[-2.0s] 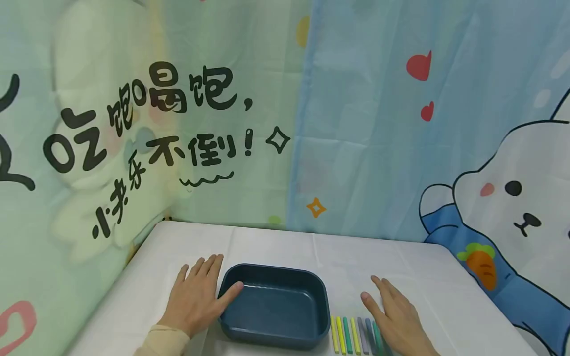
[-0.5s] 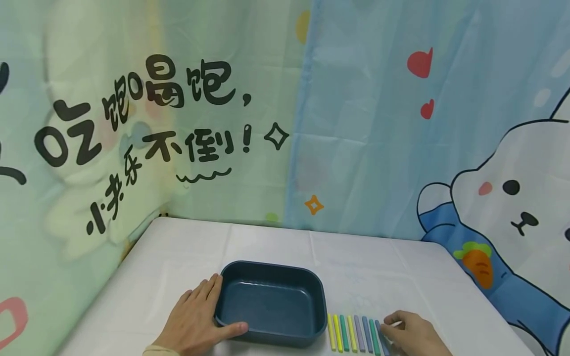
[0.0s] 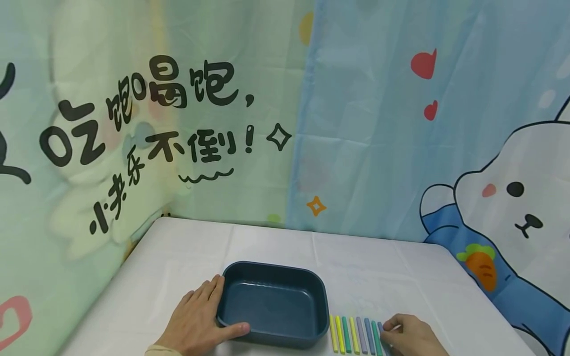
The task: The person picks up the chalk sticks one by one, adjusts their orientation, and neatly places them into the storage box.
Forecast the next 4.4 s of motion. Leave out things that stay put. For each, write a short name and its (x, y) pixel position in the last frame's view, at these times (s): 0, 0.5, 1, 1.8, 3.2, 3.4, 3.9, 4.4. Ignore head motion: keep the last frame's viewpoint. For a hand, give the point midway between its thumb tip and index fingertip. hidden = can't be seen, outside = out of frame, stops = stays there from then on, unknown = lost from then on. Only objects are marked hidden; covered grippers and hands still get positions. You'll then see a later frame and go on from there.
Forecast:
blue chalk stick: (384, 338) (383, 337) (380, 325) (344, 294) (264, 282) (258, 285) (248, 294) (242, 300)
right hand: (395, 326) (397, 328) (391, 313) (358, 280) (283, 270) (279, 273) (270, 283) (265, 292)

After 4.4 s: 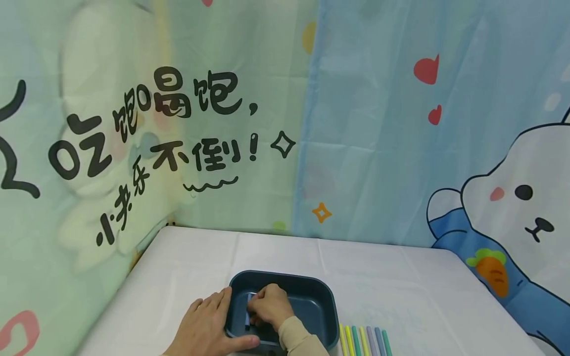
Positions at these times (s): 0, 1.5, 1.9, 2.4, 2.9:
right hand: (271, 300) (274, 288) (288, 283) (312, 277) (345, 277)

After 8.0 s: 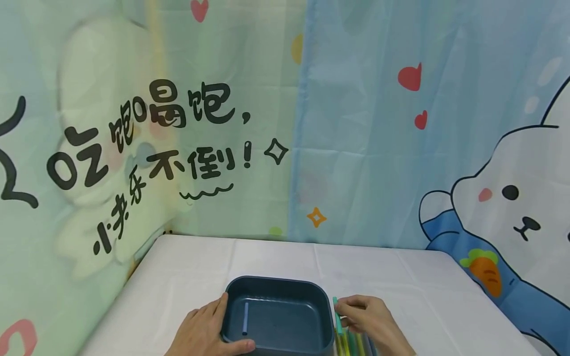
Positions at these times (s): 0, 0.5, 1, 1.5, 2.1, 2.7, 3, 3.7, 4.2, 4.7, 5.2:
green chalk stick: (338, 315) (312, 302) (295, 301) (276, 305) (264, 308) (254, 312) (252, 313) (248, 316) stops
right hand: (350, 294) (328, 283) (312, 283) (295, 288) (283, 293) (276, 299) (274, 299) (273, 301) (270, 299) (272, 296) (281, 290)

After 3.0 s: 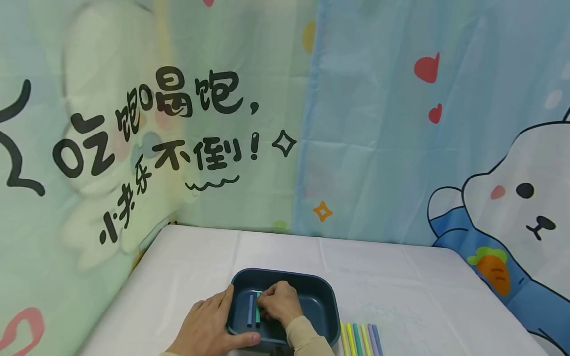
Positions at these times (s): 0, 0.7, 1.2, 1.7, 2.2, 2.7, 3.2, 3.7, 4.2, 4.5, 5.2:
right hand: (280, 293) (279, 296) (276, 293) (279, 290) (288, 285) (318, 278) (353, 276) (379, 292) (393, 320) (390, 323) (389, 325)

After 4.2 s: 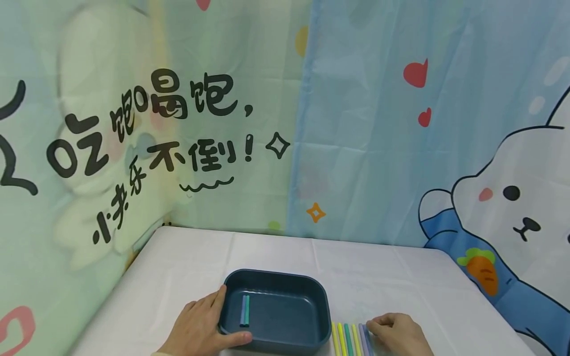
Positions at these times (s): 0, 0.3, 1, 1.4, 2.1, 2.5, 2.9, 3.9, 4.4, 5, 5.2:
blue chalk stick: (368, 340) (368, 340) (368, 339) (368, 339) (368, 338) (370, 337) (363, 323) (313, 299) (288, 300) (267, 301) (262, 305)
right hand: (383, 319) (381, 322) (380, 324) (382, 326) (380, 325) (381, 323) (376, 305) (329, 280) (307, 282) (287, 285) (284, 290)

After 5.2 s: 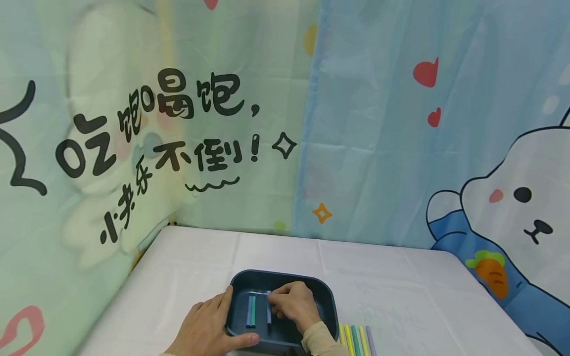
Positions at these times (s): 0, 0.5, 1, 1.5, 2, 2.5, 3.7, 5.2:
blue chalk stick: (269, 307) (261, 310) stops
right hand: (290, 291) (284, 295) (280, 294) (281, 294) (282, 292) (298, 291) (365, 288) (382, 325)

